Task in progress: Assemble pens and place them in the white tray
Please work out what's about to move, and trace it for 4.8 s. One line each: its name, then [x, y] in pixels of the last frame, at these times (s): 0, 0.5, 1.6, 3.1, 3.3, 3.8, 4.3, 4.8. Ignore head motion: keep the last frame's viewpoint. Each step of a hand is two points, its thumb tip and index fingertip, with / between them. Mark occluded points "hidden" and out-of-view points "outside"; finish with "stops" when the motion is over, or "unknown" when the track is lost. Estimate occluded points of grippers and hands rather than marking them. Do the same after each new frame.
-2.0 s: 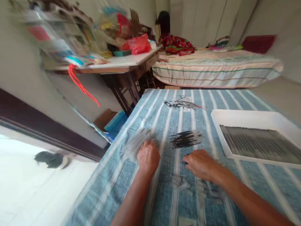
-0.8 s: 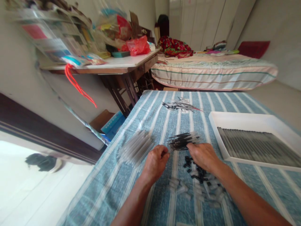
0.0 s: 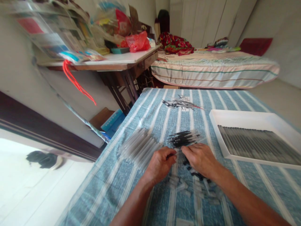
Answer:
translucent grey pen barrel: [168, 154] [169, 155] [167, 148] [171, 156] [171, 156] [173, 159] stops
small pen tip: hidden hidden hidden [181, 151] [180, 151] [182, 155] [181, 156] [181, 158]
left hand: [174, 158]/[178, 158] [176, 159]/[180, 160] [175, 150]/[173, 149] [182, 158]/[180, 156] [182, 158]/[180, 157] [183, 163]/[182, 163] stops
right hand: [189, 151]/[186, 154] [184, 154]/[182, 156] [188, 163]/[188, 169] [183, 150]/[181, 150] [182, 151]/[180, 152] [184, 157]/[184, 159] [182, 156]/[185, 161] [182, 157]/[186, 163]

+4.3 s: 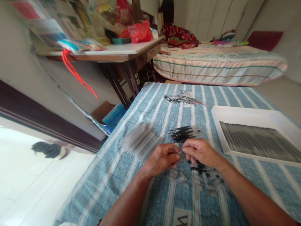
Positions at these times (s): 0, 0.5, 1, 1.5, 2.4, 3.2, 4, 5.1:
translucent grey pen barrel: [173, 153] [173, 155] [173, 154] [174, 155] [176, 148] [166, 143] [165, 141] [168, 143]
translucent pen cap: hidden hidden hidden hidden hidden [189, 159] [188, 146] [182, 147]
left hand: [181, 157]/[181, 157] [181, 158]/[181, 157] [181, 159]/[182, 158] [182, 159]/[182, 159] [177, 153]/[175, 157] [172, 141]/[169, 144] [163, 137]/[160, 138] [168, 139]/[164, 141]
right hand: [182, 150]/[184, 154] [182, 151]/[185, 156] [180, 152]/[185, 157] [181, 150]/[188, 159] [186, 147]/[190, 152] [192, 163]/[191, 165] [190, 147]/[188, 145] [182, 148]/[184, 148]

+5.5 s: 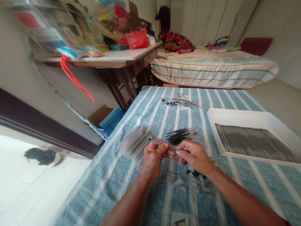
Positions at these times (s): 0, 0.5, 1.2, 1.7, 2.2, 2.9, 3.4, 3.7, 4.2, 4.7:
translucent grey pen barrel: [167, 146] [172, 145] [223, 127] [223, 134] [229, 136] hidden hidden hidden hidden hidden
translucent grey pen barrel: hidden hidden hidden hidden hidden hidden hidden [149, 143] [152, 146] [159, 150]
left hand: [168, 143]/[164, 145] [176, 146]/[176, 150] [175, 157]/[172, 161] [174, 157]/[172, 162] [174, 163]/[173, 167] [170, 172]/[170, 174] [155, 148]/[155, 149] [156, 148]/[155, 149] [158, 152]/[159, 155] [164, 150]/[166, 153]
right hand: [176, 151]/[177, 153] [180, 150]/[180, 154] [225, 134]/[224, 137] [226, 134]/[228, 139] [227, 136]/[230, 143] [221, 133]/[229, 139] [179, 167]/[181, 171] [176, 178]/[180, 177] [192, 146]/[190, 148] [195, 145]/[192, 146]

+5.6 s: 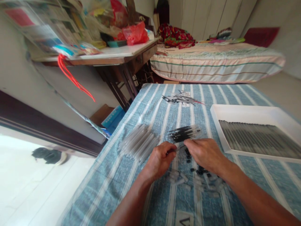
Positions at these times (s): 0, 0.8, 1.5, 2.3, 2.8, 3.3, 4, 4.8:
translucent grey pen barrel: [168, 151] [167, 146] [170, 146] [173, 152] [175, 156] stops
small pen tip: hidden hidden [187, 159] [187, 152] [185, 153] [185, 155] [183, 156] hidden
left hand: [175, 154]/[178, 153] [175, 147]/[173, 144] [175, 150]/[179, 142] [180, 157]/[186, 150] [183, 159]/[185, 158] [183, 161]/[185, 160] [183, 163]/[182, 160] [182, 163]/[183, 161]
right hand: [190, 146]/[188, 148] [187, 177]/[188, 181] [190, 160]/[191, 163] [189, 155]/[188, 156] [187, 156]/[185, 155] [186, 157]/[184, 158] [184, 156]/[191, 163] [182, 156]/[191, 164]

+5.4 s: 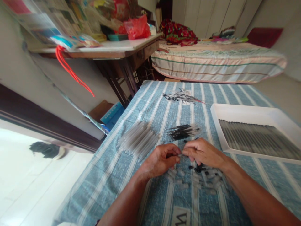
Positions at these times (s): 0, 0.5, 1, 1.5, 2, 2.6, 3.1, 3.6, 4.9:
translucent grey pen barrel: [174, 155] [174, 155] [177, 152] [166, 141] [161, 141] [160, 140] [162, 141] [164, 141] [169, 140]
translucent pen cap: hidden hidden hidden hidden hidden [180, 171] [180, 157] [179, 155] [178, 147]
left hand: [181, 161]/[181, 158] [182, 161]/[180, 159] [179, 155]/[179, 158] [172, 144]/[168, 146] [164, 135]/[162, 134] [163, 135]/[161, 137] [163, 135]/[161, 137] [162, 134]/[160, 137] [172, 137]/[171, 140]
right hand: [181, 154]/[188, 160] [182, 151]/[190, 160] [184, 147]/[192, 156] [193, 139]/[194, 143] [195, 145]/[194, 147] [183, 174]/[185, 172] [183, 161]/[185, 162] [181, 159]/[183, 159] [179, 150]/[179, 154]

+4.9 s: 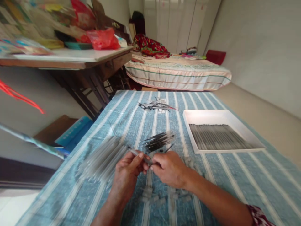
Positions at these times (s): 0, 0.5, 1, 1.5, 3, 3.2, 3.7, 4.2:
translucent grey pen barrel: [142, 157] [189, 125] [203, 137] [204, 136] hidden hidden hidden hidden
translucent grey pen barrel: hidden hidden hidden hidden [127, 159] [129, 160] [135, 163] [140, 166]
black ink refill: [168, 149] [168, 149] [168, 149] [168, 149] [168, 149] [168, 149] [164, 155] [156, 156]
left hand: [144, 154]/[144, 157] [152, 161]/[150, 160] [152, 162]/[150, 162] [152, 162]/[150, 163] [135, 166]/[136, 168] [136, 165]/[137, 167] [142, 162]/[143, 165] [147, 165]/[150, 167]
right hand: [153, 166]/[155, 171] [193, 133]/[193, 136] [203, 137]/[205, 141] [204, 138]/[208, 145] [148, 194]/[155, 194] [154, 171]/[158, 175] [173, 151]/[171, 153] [168, 153]/[166, 156]

